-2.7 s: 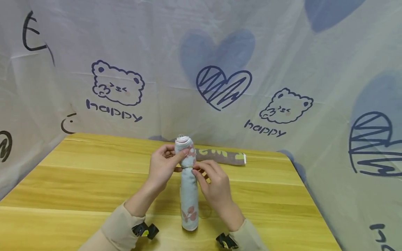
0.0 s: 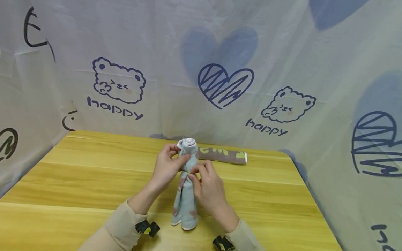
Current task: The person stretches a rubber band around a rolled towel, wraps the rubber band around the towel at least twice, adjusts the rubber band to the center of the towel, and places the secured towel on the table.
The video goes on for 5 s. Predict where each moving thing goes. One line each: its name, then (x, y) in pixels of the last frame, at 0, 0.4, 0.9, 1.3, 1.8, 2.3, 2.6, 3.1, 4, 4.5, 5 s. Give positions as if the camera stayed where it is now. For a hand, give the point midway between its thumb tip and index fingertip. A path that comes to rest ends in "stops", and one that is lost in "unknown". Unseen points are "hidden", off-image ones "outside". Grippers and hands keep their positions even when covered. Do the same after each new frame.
rolled light blue floral towel: (187, 181) (188, 179) (181, 180) (184, 178) (192, 176) (183, 179) (184, 178) (185, 177) (183, 178) (187, 177) (195, 172)
yellow rubber band: (187, 172) (190, 170) (183, 173) (184, 170) (192, 166) (183, 170) (185, 170) (184, 169) (184, 175) (187, 175) (195, 166)
left hand: (185, 152) (189, 151) (184, 152) (183, 150) (183, 144) (184, 144) (182, 146) (181, 145) (182, 146) (180, 146) (186, 143)
right hand: (190, 171) (192, 170) (186, 174) (188, 170) (192, 160) (190, 163) (187, 168) (188, 168) (184, 176) (184, 175) (194, 166)

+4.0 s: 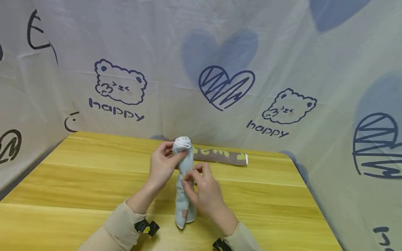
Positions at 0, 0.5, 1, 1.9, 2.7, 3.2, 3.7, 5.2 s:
rolled light blue floral towel: (184, 179) (188, 179) (196, 173) (191, 172) (186, 174) (190, 171) (192, 171) (184, 173)
yellow rubber band: (185, 176) (188, 177) (196, 167) (190, 168) (186, 176) (190, 171) (191, 166) (185, 175)
right hand: (185, 177) (185, 176) (195, 167) (193, 167) (186, 175) (189, 171) (193, 164) (185, 175)

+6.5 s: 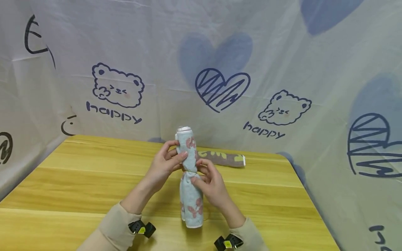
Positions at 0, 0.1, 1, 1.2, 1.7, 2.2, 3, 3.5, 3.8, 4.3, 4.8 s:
rolled light blue floral towel: (190, 176) (189, 173) (186, 172) (186, 172) (183, 175) (183, 169) (171, 163) (144, 148) (135, 149) (133, 153) (134, 153)
yellow rubber band: (190, 172) (189, 169) (185, 170) (185, 169) (182, 177) (184, 168) (175, 165) (145, 147) (137, 148) (134, 153) (135, 153)
left hand: (183, 148) (181, 148) (179, 150) (179, 150) (179, 152) (172, 146) (150, 143) (116, 137) (110, 142) (108, 149) (122, 135)
right hand: (193, 169) (192, 167) (186, 170) (186, 169) (185, 177) (186, 169) (182, 166) (167, 146) (160, 148) (159, 151) (181, 147)

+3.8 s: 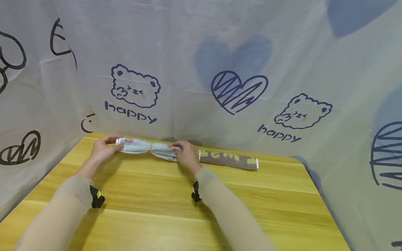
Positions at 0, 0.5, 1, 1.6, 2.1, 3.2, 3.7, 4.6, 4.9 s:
rolled brown and yellow towel: (228, 160) (228, 160) (228, 160) (228, 160) (229, 159) (225, 170) (218, 175) (188, 181) (188, 181)
yellow rubber band: (216, 215) (216, 215) (216, 215) (216, 215) (216, 215) (222, 228) (231, 221) (224, 170) (219, 170)
left hand: (126, 140) (124, 147) (138, 135) (204, 140) (233, 153) (240, 176) (236, 177) (213, 166) (212, 165)
right hand: (173, 147) (172, 151) (194, 148) (218, 185) (214, 203) (222, 216) (229, 206) (224, 160) (219, 161)

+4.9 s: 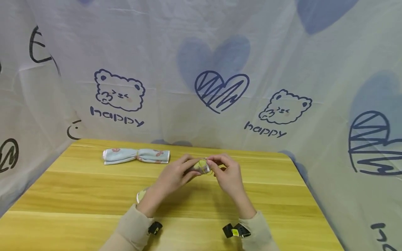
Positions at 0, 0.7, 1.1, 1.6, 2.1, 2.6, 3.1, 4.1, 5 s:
rolled brown and yellow towel: (175, 181) (176, 180) (179, 181) (180, 183) (182, 185) (183, 183) (185, 178) (189, 178) (175, 179)
yellow rubber band: (206, 168) (208, 167) (207, 166) (209, 167) (212, 166) (213, 166) (207, 167) (205, 172) (183, 174)
left hand: (200, 164) (199, 165) (200, 165) (204, 168) (207, 170) (208, 174) (203, 170) (198, 165) (182, 149)
right hand: (205, 159) (206, 158) (208, 157) (211, 156) (212, 155) (214, 155) (210, 161) (205, 169) (179, 187)

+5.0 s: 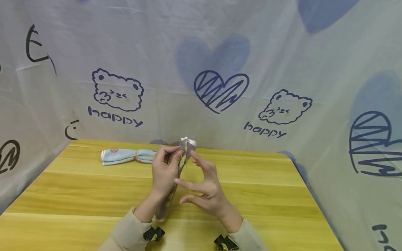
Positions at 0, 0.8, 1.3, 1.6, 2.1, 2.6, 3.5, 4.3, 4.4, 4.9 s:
rolled brown and yellow towel: (174, 180) (176, 171) (173, 174) (166, 174) (170, 183) (184, 189) (167, 173) (176, 179) (176, 179) (181, 170)
yellow rubber band: (182, 174) (194, 173) (203, 165) (205, 163) (208, 168) (215, 178) (187, 180) (194, 181) (194, 178) (205, 166)
left hand: (181, 149) (178, 151) (198, 163) (199, 169) (205, 178) (210, 192) (176, 147) (187, 154) (185, 152) (191, 157)
right hand: (178, 188) (191, 162) (199, 160) (203, 158) (203, 160) (208, 160) (184, 193) (185, 184) (188, 180) (207, 159)

